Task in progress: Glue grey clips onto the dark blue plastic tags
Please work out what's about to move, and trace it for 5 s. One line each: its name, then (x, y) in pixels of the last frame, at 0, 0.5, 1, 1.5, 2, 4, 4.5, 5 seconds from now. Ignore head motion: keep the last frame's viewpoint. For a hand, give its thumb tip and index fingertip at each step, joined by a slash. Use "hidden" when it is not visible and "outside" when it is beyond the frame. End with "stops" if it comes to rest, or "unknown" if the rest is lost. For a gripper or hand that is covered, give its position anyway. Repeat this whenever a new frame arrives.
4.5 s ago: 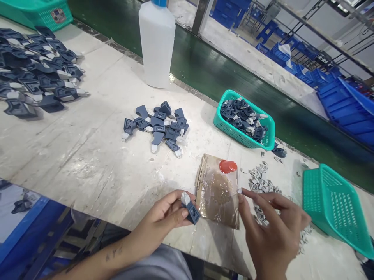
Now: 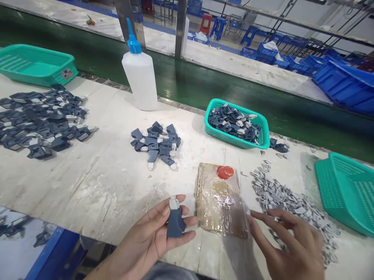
dark blue plastic tag: (175, 219) (155, 232) (166, 221) (181, 223) (183, 221) (71, 133) hidden hidden
dark blue plastic tag: (152, 158) (152, 158) (152, 158) (152, 158) (152, 158) (152, 158) (148, 165) (142, 174)
small grey clip: (248, 212) (222, 197) (220, 196) (222, 200) (193, 221) hidden hidden hidden
left hand: (174, 207)/(182, 199) (157, 209)/(168, 214) (159, 214)/(165, 197) (177, 220)/(179, 212) (179, 217)/(181, 214) (80, 137)/(75, 126) (141, 169)/(158, 174) (138, 166)/(140, 159)
right hand: (255, 221)/(255, 215) (225, 199)/(226, 198) (224, 199)/(224, 198) (231, 206)/(232, 202) (198, 225)/(200, 219) unknown

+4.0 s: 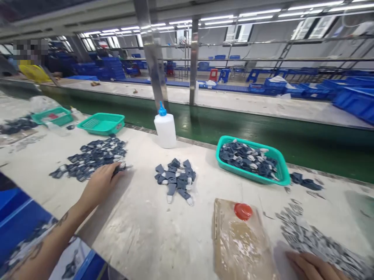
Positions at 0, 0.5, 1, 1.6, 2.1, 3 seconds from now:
dark blue plastic tag: (171, 191) (168, 198) (165, 205) (204, 259) (197, 255) (201, 259)
small grey clip: hidden hidden hidden outside (247, 239) (257, 246)
left hand: (125, 171)/(122, 163) (164, 201)/(177, 206) (162, 197)/(164, 191) (205, 248)/(205, 235) (195, 248)/(197, 236) (198, 253)/(202, 245)

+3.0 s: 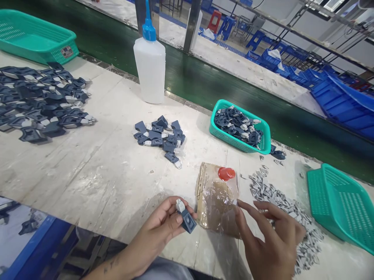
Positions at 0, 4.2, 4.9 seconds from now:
dark blue plastic tag: (173, 159) (168, 171) (175, 197)
left hand: (183, 212)/(187, 205) (166, 178)/(177, 179) unknown

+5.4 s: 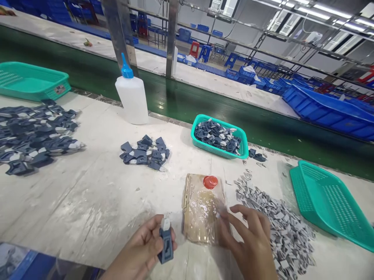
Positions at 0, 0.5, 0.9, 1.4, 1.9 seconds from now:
dark blue plastic tag: (167, 240) (168, 236) (167, 233) (170, 235) (170, 234)
small grey clip: (218, 215) (207, 207) (206, 207) (219, 208) (182, 235)
left hand: (164, 235)/(167, 221) (164, 230)/(166, 220) (162, 231)/(167, 219) (170, 233)/(173, 226) (170, 232)/(173, 228)
right hand: (225, 220)/(224, 216) (212, 209)/(211, 207) (212, 210)/(209, 209) (221, 213)/(223, 209) (189, 241)/(188, 235)

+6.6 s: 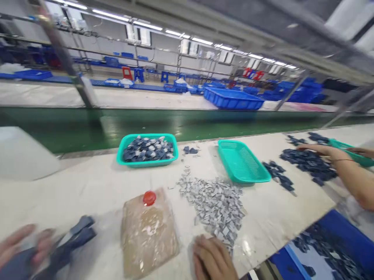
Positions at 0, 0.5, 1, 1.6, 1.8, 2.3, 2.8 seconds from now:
small grey clip: hidden (198, 248) (184, 245) (148, 226) (147, 226) (144, 227) outside
right hand: (203, 254)/(195, 251) (202, 265)/(200, 251) (188, 256)/(186, 252) (151, 225)/(152, 224) (149, 225)/(150, 224) (147, 230)/(147, 226) outside

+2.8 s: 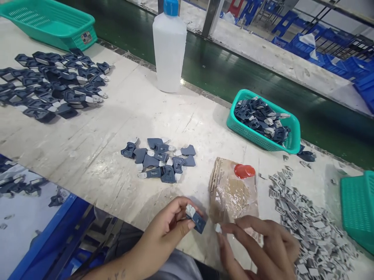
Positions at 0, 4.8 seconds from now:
right hand: (226, 234)/(229, 232) (277, 259)/(273, 251)

